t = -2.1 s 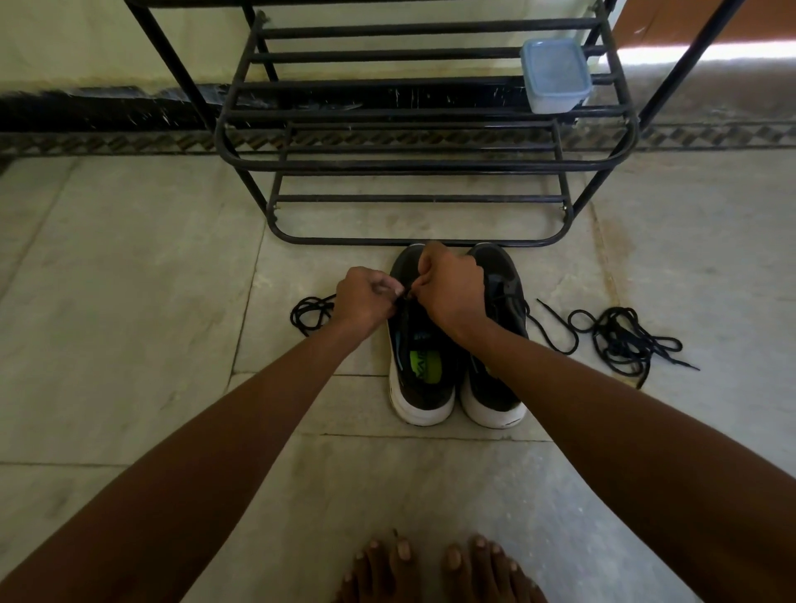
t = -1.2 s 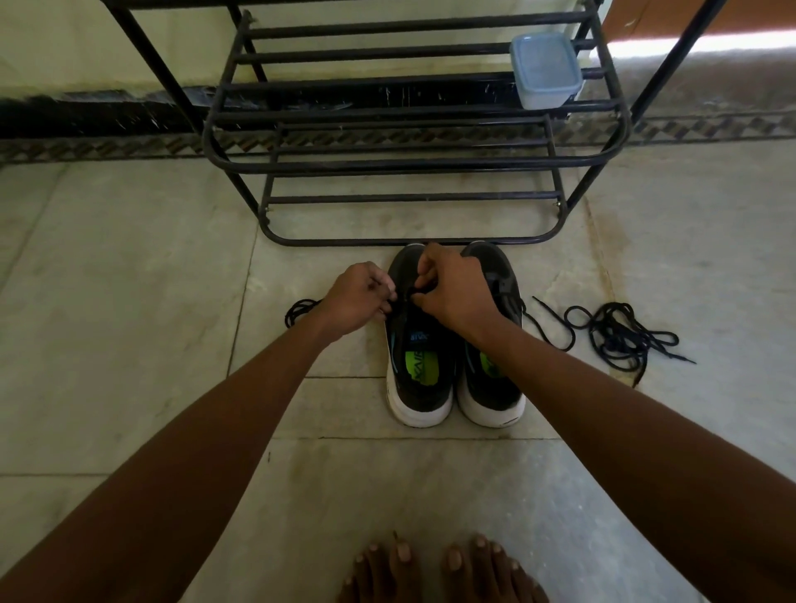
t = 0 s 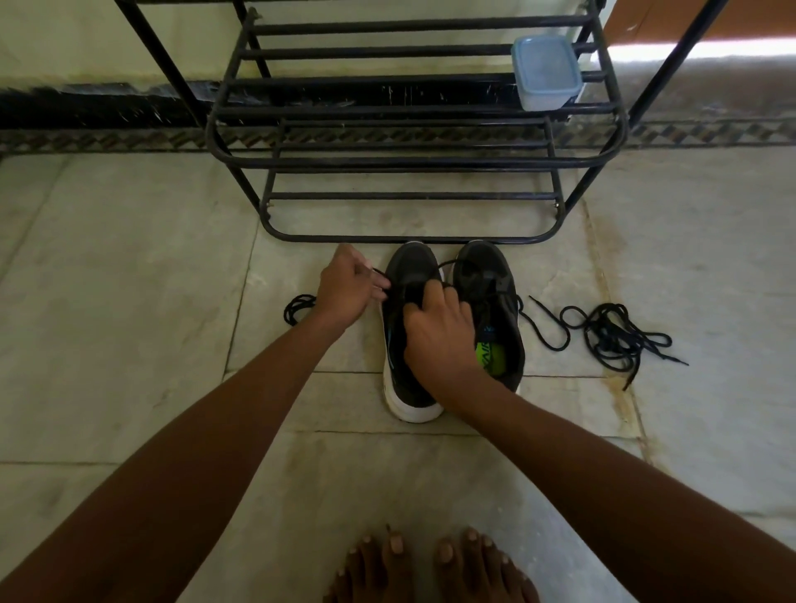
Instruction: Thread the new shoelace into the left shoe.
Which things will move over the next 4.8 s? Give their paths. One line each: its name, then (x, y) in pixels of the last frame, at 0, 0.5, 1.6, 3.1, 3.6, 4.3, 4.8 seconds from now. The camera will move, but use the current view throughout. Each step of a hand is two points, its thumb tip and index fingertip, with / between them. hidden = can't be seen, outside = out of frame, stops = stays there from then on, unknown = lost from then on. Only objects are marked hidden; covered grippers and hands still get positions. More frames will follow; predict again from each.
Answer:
black shoelace: (388, 281) (374, 287) (375, 288) (437, 287) (445, 286) (443, 290) (459, 140)
left hand: (359, 267)/(367, 266) (346, 297)/(328, 285) (359, 289)/(361, 288) (373, 307)/(396, 298) (410, 298)/(408, 303) (388, 184)/(408, 177) outside
right hand: (412, 329)/(416, 320) (412, 333)/(418, 321) (410, 332)/(411, 317) (516, 268)/(505, 261) (544, 301)/(545, 297) (542, 150)/(526, 162) outside

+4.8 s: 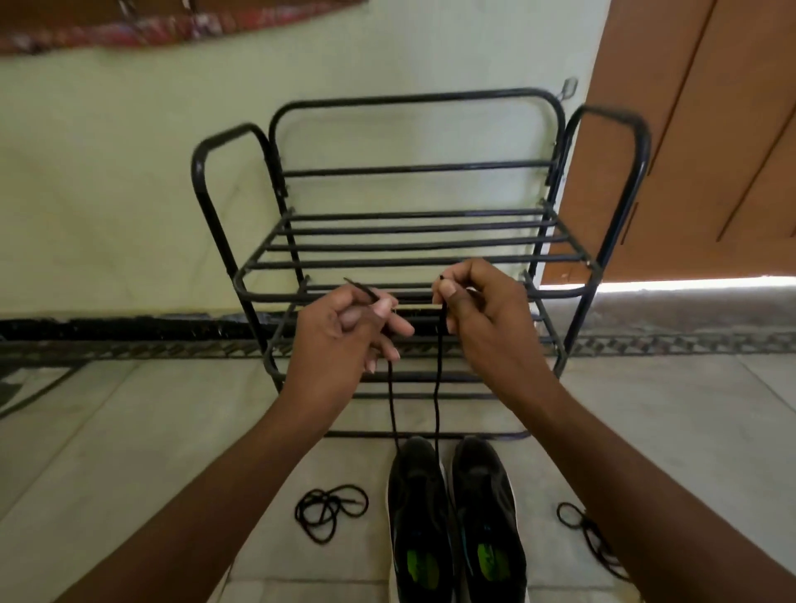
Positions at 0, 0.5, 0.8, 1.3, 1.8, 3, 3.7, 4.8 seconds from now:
black shoelace: (437, 392) (435, 364) (432, 360) (427, 359) (427, 357) (428, 356) (427, 354) (420, 473)
left hand: (380, 303)/(392, 305) (390, 271)/(398, 277) (393, 264)/(395, 257) (384, 255)/(384, 250) (394, 257)/(397, 252) (388, 252)/(389, 248) (391, 252)/(394, 247) (404, 491)/(400, 475)
right hand: (449, 283)/(441, 291) (446, 251)/(438, 259) (439, 245)/(429, 252) (432, 239)/(421, 237) (427, 241)/(444, 226) (428, 237)/(452, 218) (428, 238)/(454, 218) (449, 483)/(434, 466)

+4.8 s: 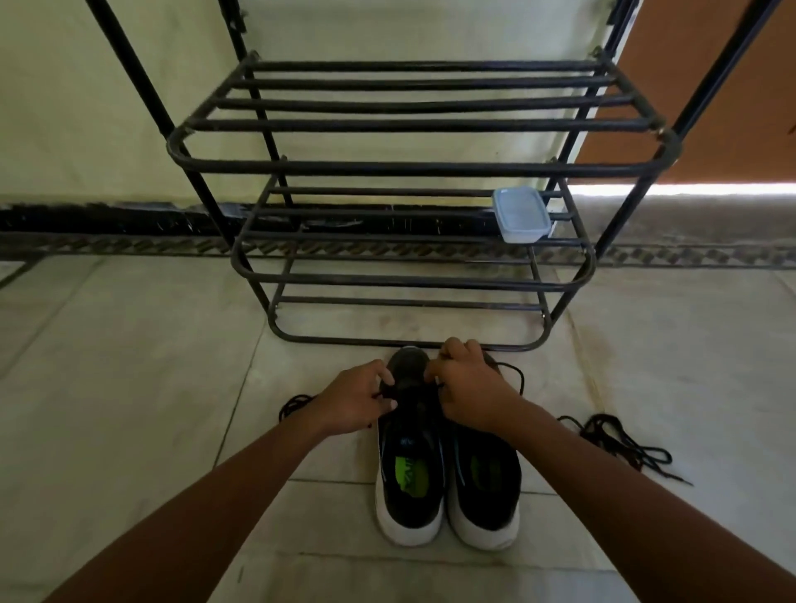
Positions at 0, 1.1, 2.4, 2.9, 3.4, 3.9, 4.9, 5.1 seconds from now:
black shoelace: (413, 384) (410, 387) (408, 394) (400, 397) (396, 397) (393, 401) (382, 393) (377, 401)
left hand: (394, 402)/(390, 386) (362, 473)/(370, 465) (394, 410)/(398, 408) (389, 407)/(393, 402) (387, 408)/(393, 403) (381, 394)/(396, 404) (353, 358)/(360, 357) (365, 364)/(368, 359)
right hand: (444, 396)/(429, 378) (427, 370)/(418, 365) (435, 381)/(415, 371) (417, 395)/(413, 391) (411, 396)/(407, 387) (407, 397)/(407, 375) (412, 460)/(406, 423) (411, 453)/(409, 421)

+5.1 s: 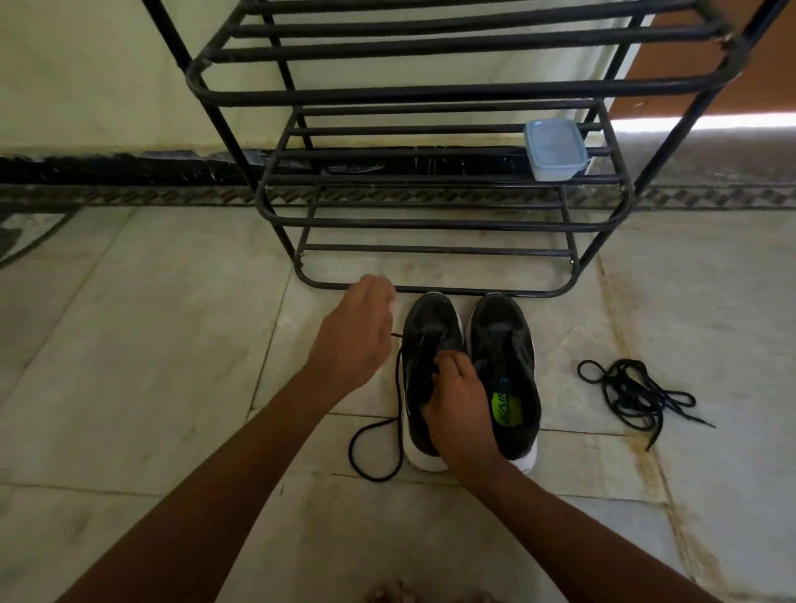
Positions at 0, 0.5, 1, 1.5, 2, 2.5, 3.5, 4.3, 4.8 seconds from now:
black shoelace: (402, 339) (389, 340) (398, 369) (396, 407) (399, 418) (386, 402) (407, 283) (419, 339) (428, 339)
left hand: (390, 305)/(393, 300) (357, 260)/(360, 281) (407, 342)/(400, 358) (408, 445)/(407, 470) (361, 400)/(376, 402) (370, 346)/(373, 338) (334, 358)/(341, 373) (418, 315)/(419, 317) (433, 334)/(428, 331)
right hand: (434, 389)/(432, 361) (435, 387)/(432, 359) (434, 384)/(432, 357) (434, 389)/(431, 358) (428, 403)/(414, 376) (428, 399)/(413, 367) (446, 281)/(441, 266) (446, 353)/(450, 350) (456, 347)/(456, 345)

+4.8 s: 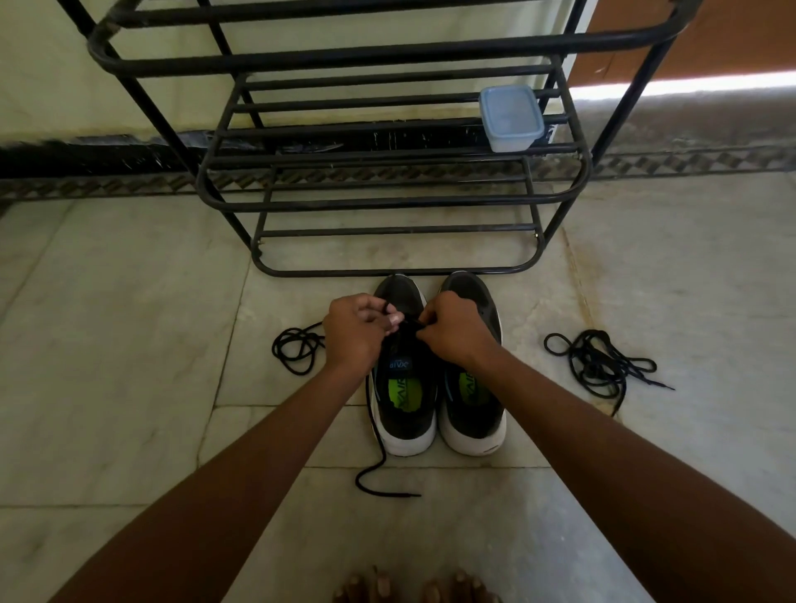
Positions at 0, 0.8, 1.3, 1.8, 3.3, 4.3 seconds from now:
black shoelace: (393, 323) (399, 325) (401, 323) (402, 319) (414, 321) (377, 385)
left hand: (397, 317)/(392, 314) (405, 321)/(398, 328) (405, 321)/(398, 334) (406, 320)/(397, 317) (406, 348)/(386, 324) (368, 352)/(370, 351)
right hand: (422, 329)/(422, 327) (423, 330)/(418, 326) (426, 317)/(422, 331) (421, 314)/(422, 317) (422, 313)/(424, 294) (412, 391)/(417, 393)

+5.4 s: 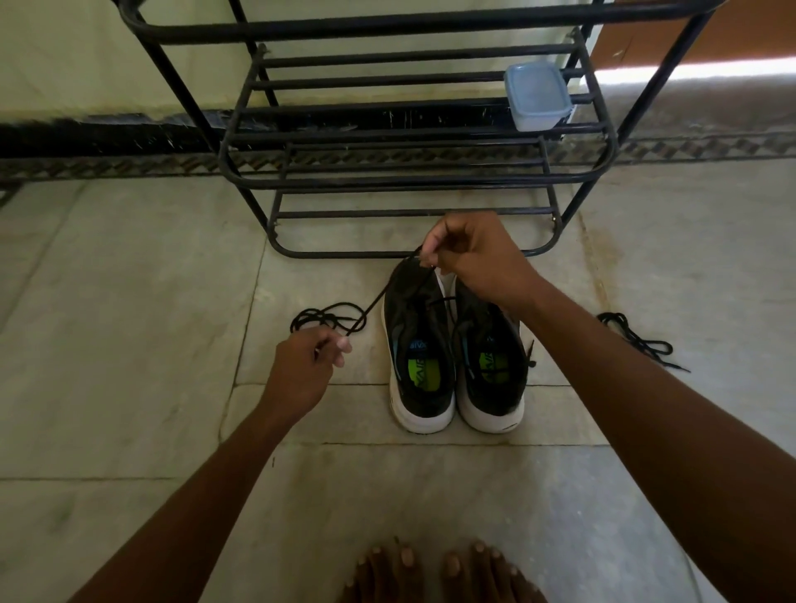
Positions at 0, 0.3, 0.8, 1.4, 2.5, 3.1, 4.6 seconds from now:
black shoelace: (398, 274) (385, 301) (430, 286) (434, 302) (436, 304) (434, 290) (461, 305)
left hand: (341, 336)/(350, 348) (358, 306)/(364, 319) (409, 290)/(411, 295) (425, 309)/(423, 301) (427, 309)/(422, 299) (425, 322)/(412, 300) (453, 342)/(455, 330)
right hand: (435, 256)/(427, 256) (429, 302)/(435, 293) (444, 318)/(445, 316) (445, 317)/(443, 315) (440, 307)/(442, 315) (452, 291)/(449, 299) (458, 259)/(471, 284)

